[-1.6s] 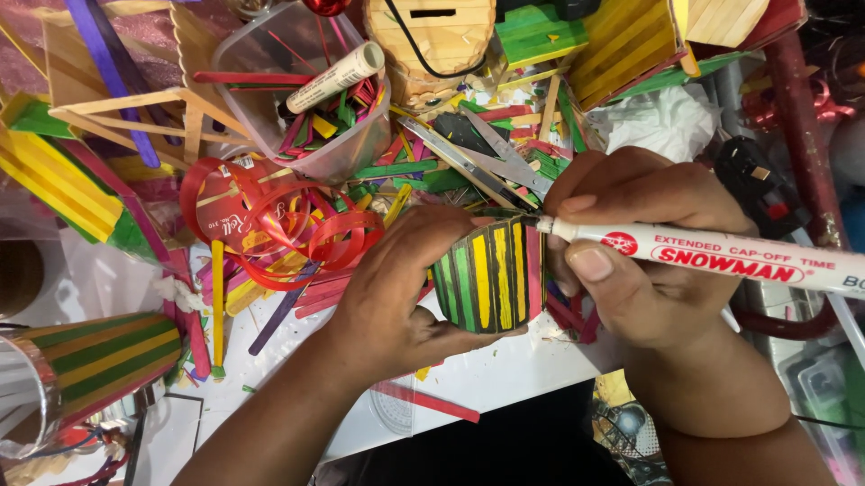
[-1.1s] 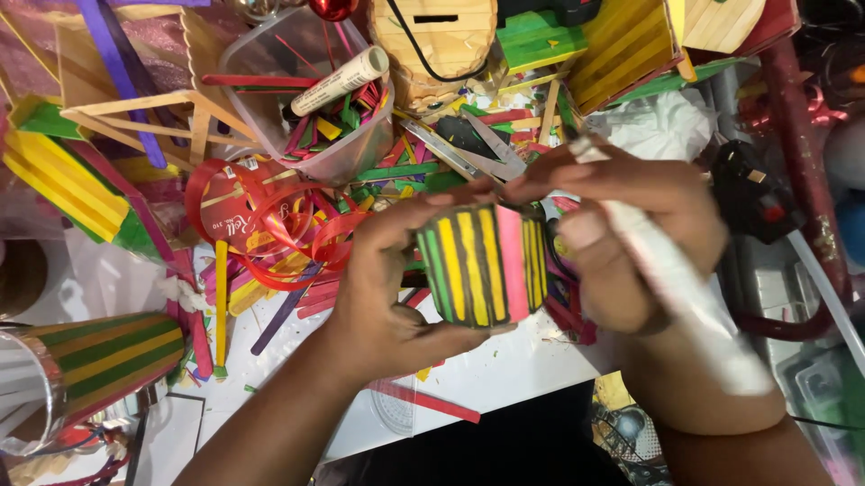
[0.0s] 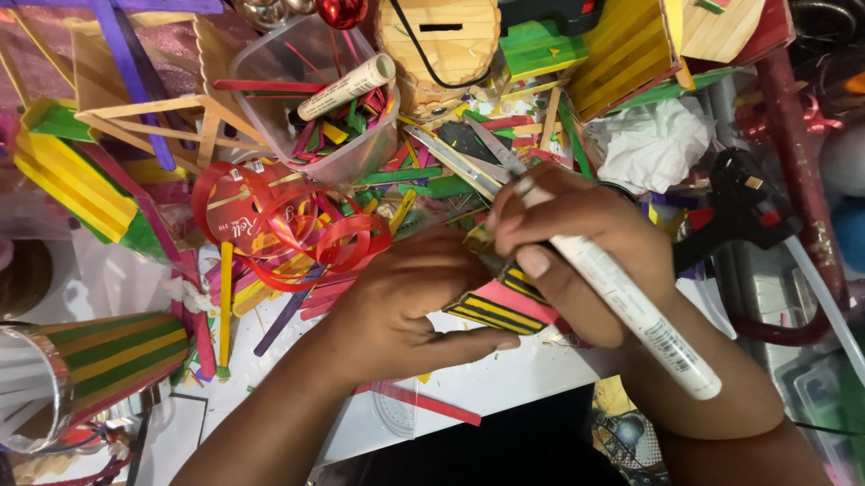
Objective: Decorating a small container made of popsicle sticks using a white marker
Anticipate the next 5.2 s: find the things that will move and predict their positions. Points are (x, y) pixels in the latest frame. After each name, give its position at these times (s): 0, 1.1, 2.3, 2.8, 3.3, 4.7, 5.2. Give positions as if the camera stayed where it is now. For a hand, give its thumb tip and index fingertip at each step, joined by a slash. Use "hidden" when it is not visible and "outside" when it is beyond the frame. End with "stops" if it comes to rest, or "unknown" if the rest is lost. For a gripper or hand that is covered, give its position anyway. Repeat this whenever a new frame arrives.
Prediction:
small striped popsicle stick container: (497, 290) (443, 231) (444, 231) (447, 232) (450, 231) (467, 231) (472, 232)
white Snowman marker: (615, 286) (700, 283) (693, 285) (695, 285) (688, 291) (668, 341) (665, 346)
left hand: (519, 342)/(494, 302) (485, 271)/(470, 231) (488, 276)/(466, 232) (489, 276)/(479, 235) (490, 277)/(475, 233) (498, 275)/(487, 244) (496, 275)/(482, 251)
right hand: (524, 250)/(503, 237) (559, 264)/(557, 221) (553, 266)/(547, 236) (554, 264)/(552, 229) (545, 269)/(542, 233) (533, 300)/(540, 259) (530, 305)/(537, 261)

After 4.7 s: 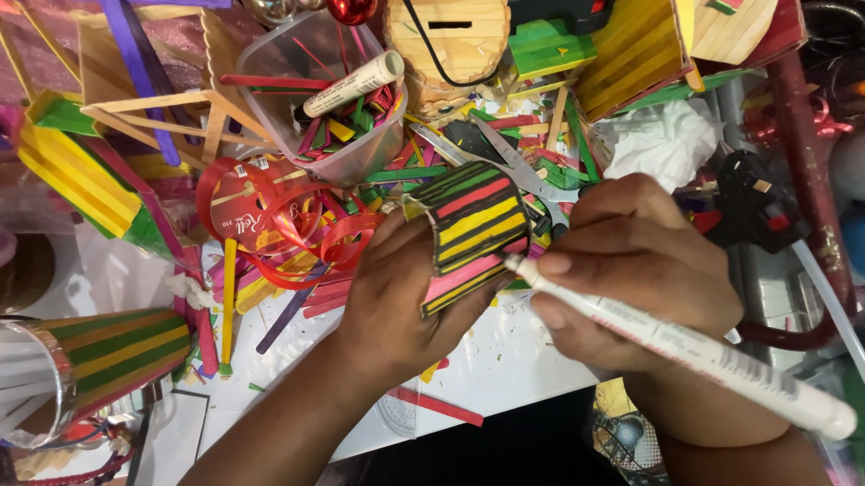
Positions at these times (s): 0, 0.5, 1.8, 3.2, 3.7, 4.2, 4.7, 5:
small striped popsicle stick container: (472, 232) (477, 232) (487, 231) (476, 232) (471, 253) (459, 238) stops
white Snowman marker: (676, 346) (672, 351) (672, 365) (704, 318) (729, 270) (712, 297) stops
left hand: (503, 276)/(492, 245) (501, 276)/(487, 252) (497, 278)/(486, 250) (506, 279)/(486, 249) (484, 309)/(449, 228) (473, 302)/(441, 216) (475, 296)/(445, 221) (477, 298)/(447, 220)
right hand: (538, 302)/(547, 261) (536, 307)/(543, 263) (542, 333)/(541, 283) (568, 274)/(578, 247) (614, 274)/(608, 235) (585, 283)/(575, 251) stops

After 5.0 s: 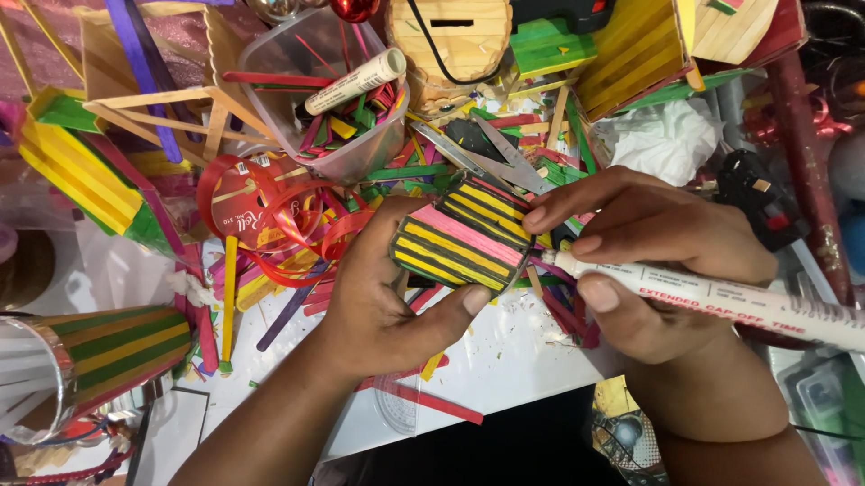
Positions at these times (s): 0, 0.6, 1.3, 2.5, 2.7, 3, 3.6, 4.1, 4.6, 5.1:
small striped popsicle stick container: (462, 235) (463, 234) (460, 241) (459, 249) (459, 246) (448, 217) stops
white Snowman marker: (714, 297) (708, 300) (713, 285) (683, 305) (681, 306) (687, 298) (685, 305) (690, 295) (698, 293) (686, 303)
left hand: (479, 295)/(450, 218) (481, 294)/(450, 221) (442, 267)/(432, 217) (448, 262)/(441, 225) (449, 260)/(443, 225) (438, 249)/(420, 205) (444, 255)/(417, 215) stops
right hand: (586, 275)/(582, 248) (578, 274)/(575, 250) (581, 285)/(575, 259) (542, 309)/(537, 285) (545, 305)/(538, 285) (572, 279)/(565, 254) (560, 287)/(551, 253) (567, 275)/(562, 248) (572, 269)/(568, 238) (561, 286)/(560, 252)

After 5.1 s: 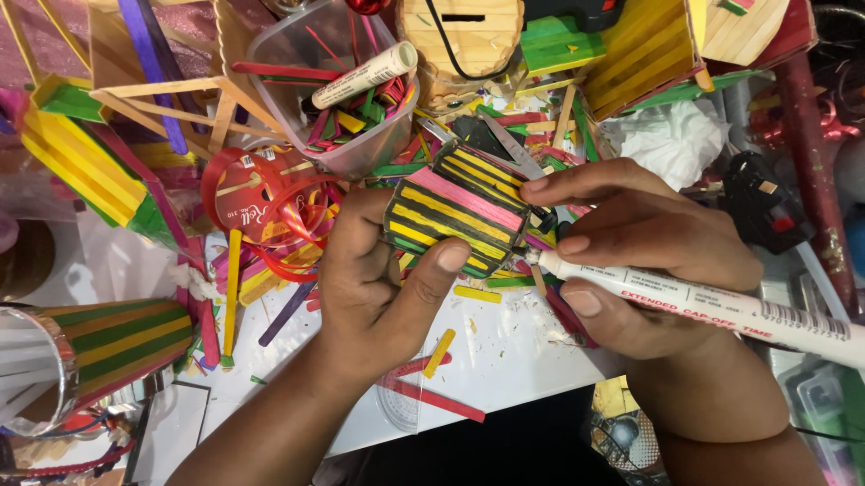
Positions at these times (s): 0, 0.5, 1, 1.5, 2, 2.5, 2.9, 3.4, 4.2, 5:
small striped popsicle stick container: (458, 209) (456, 208) (455, 206) (453, 205) (446, 203) (449, 203) (450, 205) (455, 209) (458, 216) (466, 252)
white Snowman marker: (700, 301) (694, 309) (690, 316) (689, 318) (680, 323) (686, 318) (691, 311) (704, 287) (715, 280) (714, 293)
left hand: (451, 248)/(422, 211) (450, 247)/(421, 211) (450, 243)/(421, 205) (451, 244)/(421, 206) (446, 237)/(412, 222) (446, 235)/(411, 223) (447, 239)/(412, 229) (448, 243)/(417, 228) (443, 247)/(413, 233) (449, 255)/(449, 216)
right hand: (573, 283)/(572, 249) (566, 290)/(555, 256) (549, 298)/(546, 265) (554, 292)/(547, 259) (548, 305)/(541, 266) (547, 299)/(541, 265) (560, 288)/(551, 252) (572, 265)/(577, 234) (589, 255)/(592, 221) (580, 306)/(565, 279)

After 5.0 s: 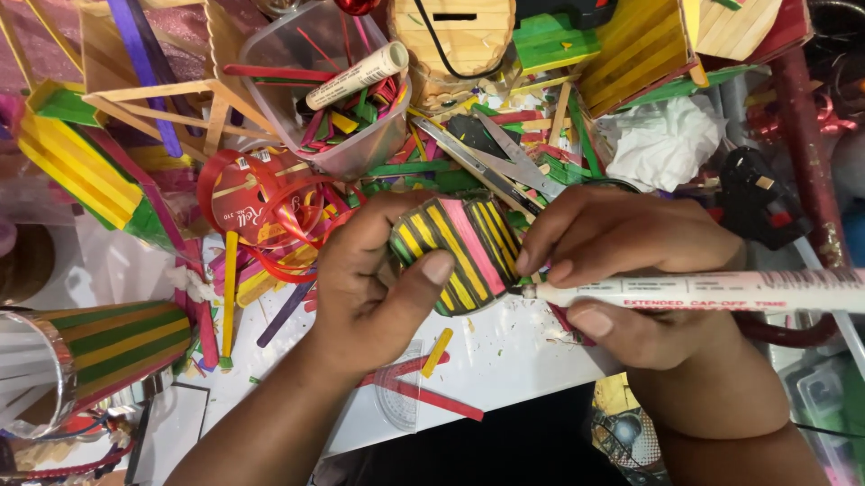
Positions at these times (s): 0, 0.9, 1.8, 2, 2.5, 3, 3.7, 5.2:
small striped popsicle stick container: (458, 252) (444, 261) (443, 265) (444, 265) (446, 268) (450, 273) (453, 277) (464, 292)
white Snowman marker: (703, 290) (658, 296) (648, 295) (644, 299) (648, 289) (651, 292) (648, 285) (659, 261)
left hand: (441, 255)/(441, 216) (442, 242)/(437, 228) (447, 243)/(443, 236) (447, 244)/(440, 235) (451, 246)/(444, 239) (456, 251)/(449, 245) (463, 258)/(455, 250) (474, 274)/(468, 264)
right hand: (570, 305)/(556, 278) (530, 321)/(513, 295) (526, 315)/(513, 290) (520, 319)/(512, 295) (528, 308)/(515, 277) (530, 309)/(516, 283) (527, 305)/(515, 278) (556, 272)/(545, 237)

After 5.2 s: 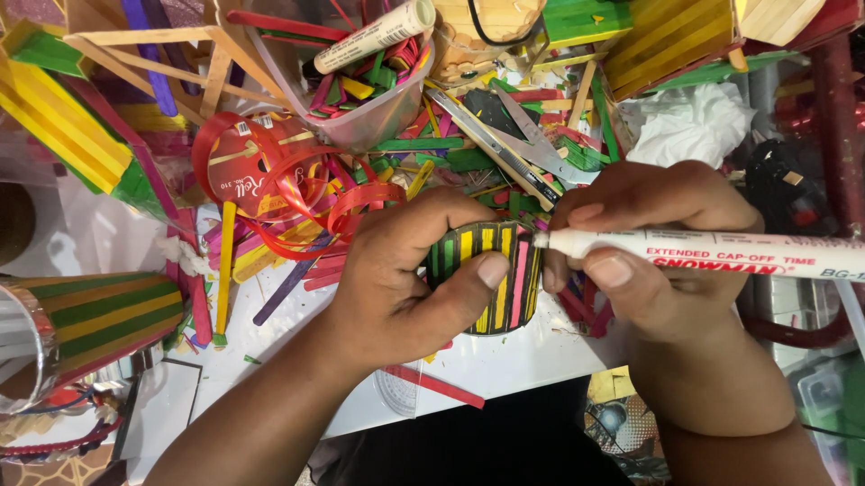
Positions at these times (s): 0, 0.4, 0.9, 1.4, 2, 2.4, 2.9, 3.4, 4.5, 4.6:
small striped popsicle stick container: (485, 277) (488, 278) (487, 278) (486, 277) (487, 277) (487, 276) (488, 274) (485, 271) (475, 257) (474, 255)
white Snowman marker: (714, 252) (716, 246) (717, 252) (720, 251) (725, 253) (720, 256) (714, 267) (708, 275) (702, 291) (699, 290)
left hand: (499, 257)/(491, 247) (500, 262)/(491, 251) (501, 262)/(494, 247) (500, 261)/(491, 248) (499, 261)/(489, 248) (501, 259)/(490, 247) (500, 257)/(495, 244) (497, 255)/(488, 240) (476, 235)/(470, 221) (476, 235)/(470, 221)
right hand: (594, 259)/(582, 220) (598, 251)/(588, 210) (598, 252)/(588, 218) (598, 251)/(590, 217) (602, 252)/(600, 219) (597, 255)/(594, 218) (591, 265)/(584, 231) (573, 282)/(555, 250) (561, 301)/(548, 270) (560, 298)/(546, 269)

